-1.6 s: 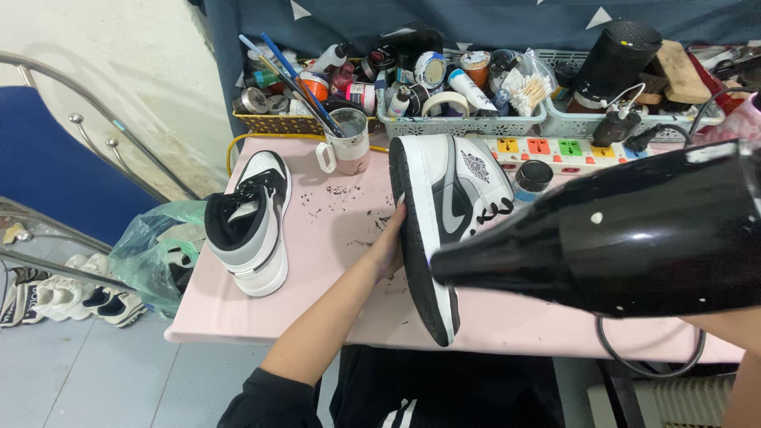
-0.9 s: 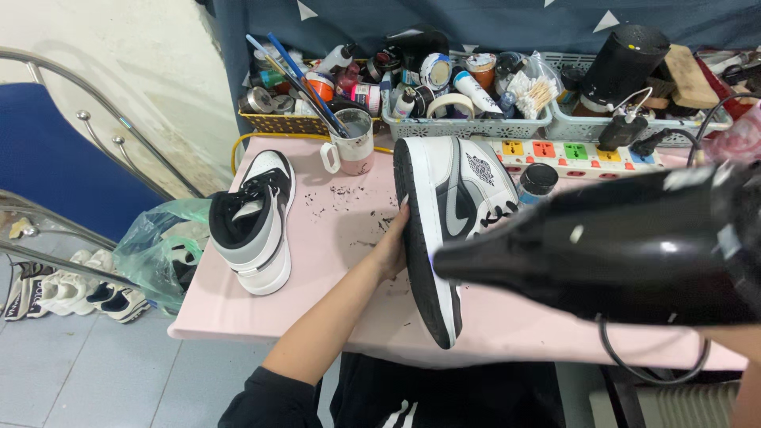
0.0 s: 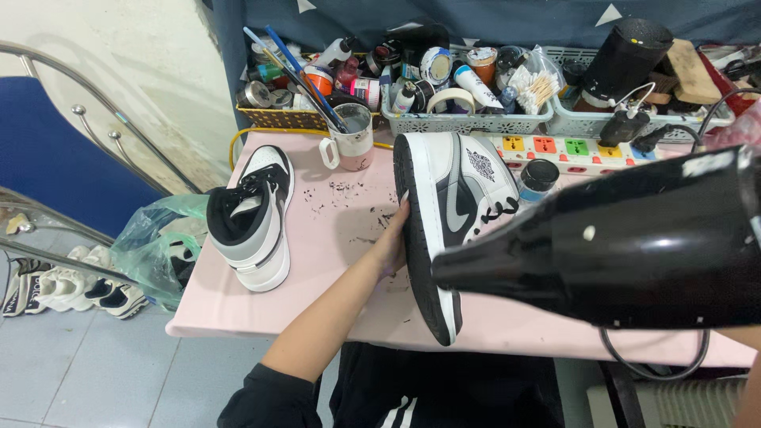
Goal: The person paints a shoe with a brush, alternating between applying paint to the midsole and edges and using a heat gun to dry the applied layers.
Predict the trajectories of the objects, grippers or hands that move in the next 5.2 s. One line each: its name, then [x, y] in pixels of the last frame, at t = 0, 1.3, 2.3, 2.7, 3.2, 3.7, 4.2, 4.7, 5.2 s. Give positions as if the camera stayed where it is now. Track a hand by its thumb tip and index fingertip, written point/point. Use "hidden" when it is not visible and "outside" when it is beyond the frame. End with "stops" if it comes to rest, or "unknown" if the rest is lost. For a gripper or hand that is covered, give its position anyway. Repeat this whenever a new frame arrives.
black, white and grey high-top sneaker: [446, 224] [442, 226] [418, 207] [397, 206] [404, 211] [411, 219] [405, 225] [404, 225] [415, 231]
black hair dryer: [640, 247] [659, 142] [676, 214] stops
left hand: [404, 201]/[431, 202] [399, 199]/[424, 206] [369, 200]/[414, 193] [389, 227]/[367, 194] [393, 256]/[385, 241] [345, 281]/[351, 244] [302, 267]/[341, 229] [307, 252]/[334, 201] [324, 238]/[350, 200]
right hand: [651, 257]/[671, 247] [661, 205]/[688, 206] [646, 256]/[678, 235] [492, 302]/[510, 245] [507, 278]/[514, 242] [511, 284]/[513, 240] [506, 275]/[512, 238] [505, 274]/[509, 245] [502, 277]/[528, 252]

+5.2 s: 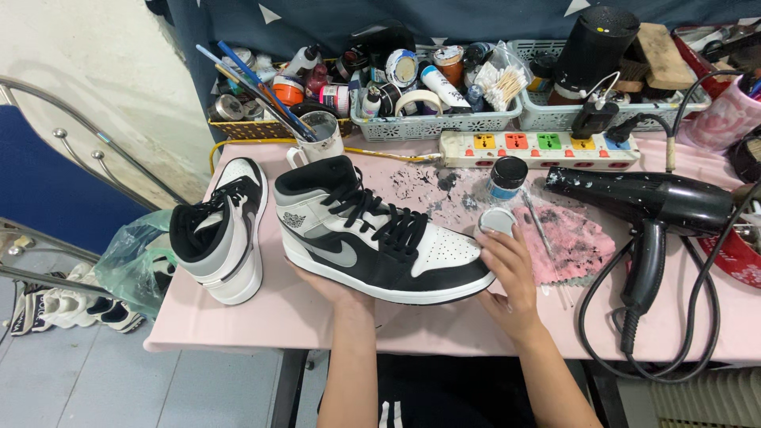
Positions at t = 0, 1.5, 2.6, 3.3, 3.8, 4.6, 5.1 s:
black, white and grey high-top sneaker: [375, 238] [411, 219] [415, 196] [422, 189] [407, 190] [403, 194] [408, 197]
thin paint-stained paintbrush: [543, 240] [543, 240] [543, 240] [543, 240] [543, 240] [545, 234] [569, 239]
left hand: [286, 251]/[313, 212] [341, 227]/[377, 206] [417, 241]/[436, 229] [418, 231]/[432, 221] [401, 227]/[412, 213] [401, 227]/[418, 213] [404, 231]/[417, 219]
right hand: [467, 278]/[483, 252] [488, 261]/[458, 254] [487, 231]/[457, 229] [540, 252]/[489, 246] [553, 243]/[529, 240] [547, 245]/[558, 242] [557, 250]/[570, 231]

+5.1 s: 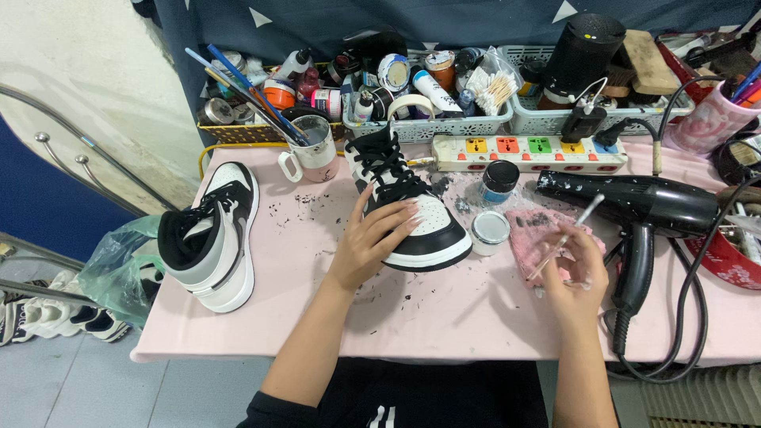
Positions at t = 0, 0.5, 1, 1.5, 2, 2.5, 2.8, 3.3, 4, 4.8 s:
black, white and grey high-top sneaker: [404, 200] [396, 193] [386, 180] [382, 177] [382, 182] [382, 196] [383, 198] [382, 205] stops
thin paint-stained paintbrush: [562, 241] [608, 233] [560, 159] [557, 149] [544, 168] [567, 179] [530, 181] [511, 187] [448, 171] [457, 173]
left hand: [400, 233]/[414, 221] [396, 229]/[410, 215] [391, 216]/[405, 202] [388, 214]/[401, 195] [390, 218]/[403, 201] [395, 232]/[403, 220] [393, 236]/[403, 222] [395, 243]/[403, 233] stops
right hand: [551, 252]/[564, 233] [581, 238]/[582, 239] [501, 210]/[514, 211] [515, 206]/[527, 214] [526, 206]/[535, 217] [617, 230]/[615, 241] [600, 232]/[603, 243] [608, 226]/[615, 230] [566, 230]/[582, 235] [570, 230]/[587, 234]

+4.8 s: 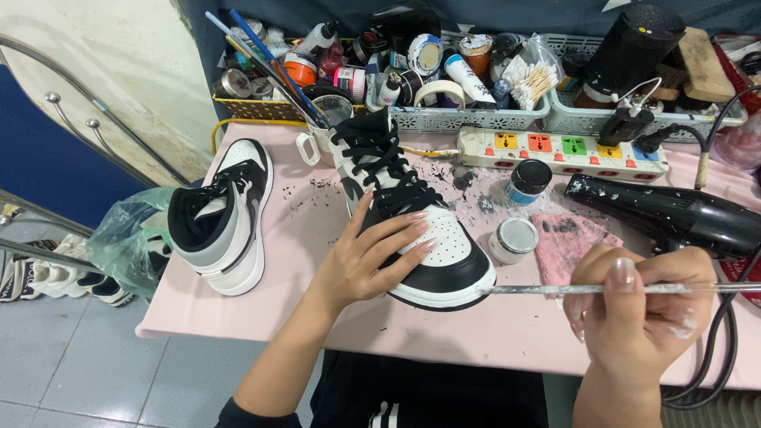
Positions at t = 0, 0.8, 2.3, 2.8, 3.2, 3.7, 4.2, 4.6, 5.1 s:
thin paint-stained paintbrush: [624, 289] [660, 310] [597, 323] [615, 328] [607, 334] [611, 329] [610, 334] [611, 333] [619, 339]
left hand: [416, 253]/[426, 247] [416, 256]/[428, 246] [426, 255]/[452, 229] [425, 256]/[450, 228] [423, 256]/[448, 227] stops
right hand: [624, 263]/[644, 270] [713, 281]/[704, 304] [636, 276]/[669, 292] [659, 281]/[678, 295] [632, 280]/[665, 294] [636, 275]/[669, 288] [629, 282]/[657, 294] [630, 277]/[659, 292] [636, 282]/[665, 297]

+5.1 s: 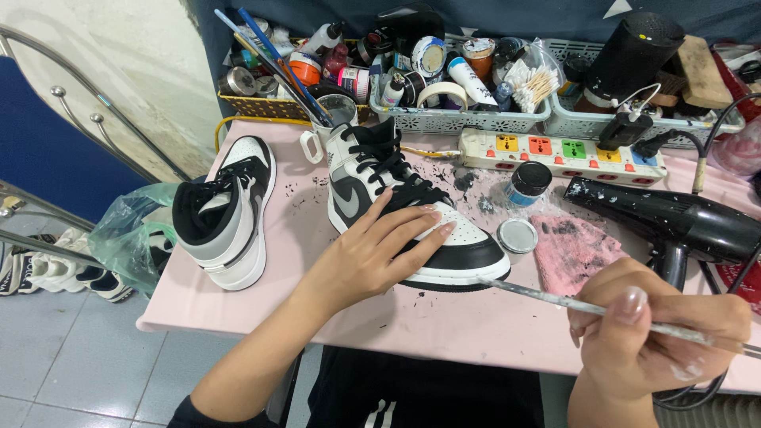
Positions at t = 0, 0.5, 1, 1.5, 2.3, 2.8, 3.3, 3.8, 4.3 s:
black, white and grey high-top sneaker: [404, 207] [405, 206] [411, 216] [410, 211] [396, 187] [391, 188] [394, 188] [398, 191] [417, 208]
black hair dryer: [677, 221] [677, 221] [677, 221] [677, 221] [722, 223] [705, 270] [703, 253] [698, 245] [690, 230]
thin paint-stained paintbrush: [623, 315] [636, 310] [665, 253] [578, 294] stops
left hand: [421, 252]/[446, 224] [420, 252]/[445, 224] [411, 256]/[428, 238] [412, 249]/[432, 237] [418, 226]/[448, 196] [416, 230]/[451, 198] [414, 230]/[446, 201] [415, 234]/[436, 209] [420, 244]/[431, 232]
right hand: [634, 282]/[662, 296] [652, 288]/[662, 298] [659, 254]/[669, 261] [634, 280]/[692, 273] [696, 302]/[737, 285] [687, 319]/[710, 300] [693, 319]/[714, 319] [693, 307]/[716, 318] [656, 271]/[674, 274]

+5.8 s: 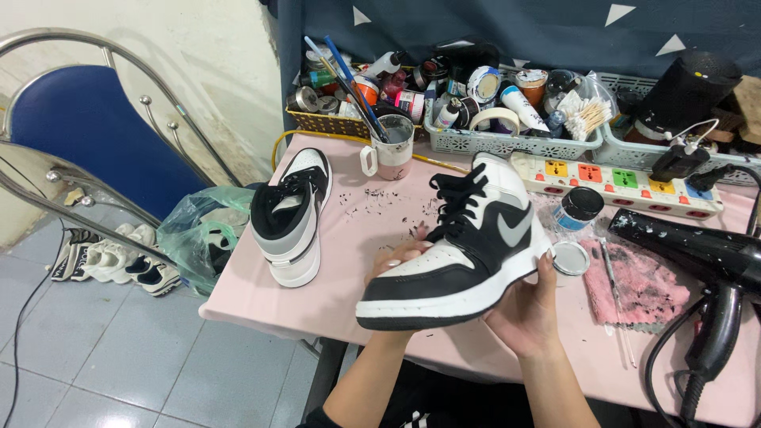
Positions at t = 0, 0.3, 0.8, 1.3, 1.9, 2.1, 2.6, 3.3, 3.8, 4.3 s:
black, white and grey high-top sneaker: [464, 252] [474, 252] [509, 227] [508, 235] [505, 235] [498, 243] [460, 251] [468, 304] [483, 288] [519, 267]
thin paint-stained paintbrush: [617, 297] [617, 297] [617, 297] [617, 297] [617, 297] [617, 297] [617, 297] [633, 283] [712, 294] [653, 252]
left hand: [423, 284]/[408, 264] [432, 286]/[401, 262] [454, 275]/[401, 236] [437, 286]/[406, 248] [424, 271]/[407, 245] [406, 268]/[423, 247] [369, 246]/[395, 220] [415, 231]/[436, 227] [448, 227]/[442, 204] [508, 262]/[462, 171]
right hand: [549, 256]/[490, 236] [555, 261]/[510, 237] [581, 287]/[543, 247] [560, 298]/[541, 260] [579, 303]/[534, 261] [555, 309]/[533, 270] [584, 320]/[556, 275] [615, 304]/[641, 289] [683, 282]/[676, 253] [606, 253]/[613, 250]

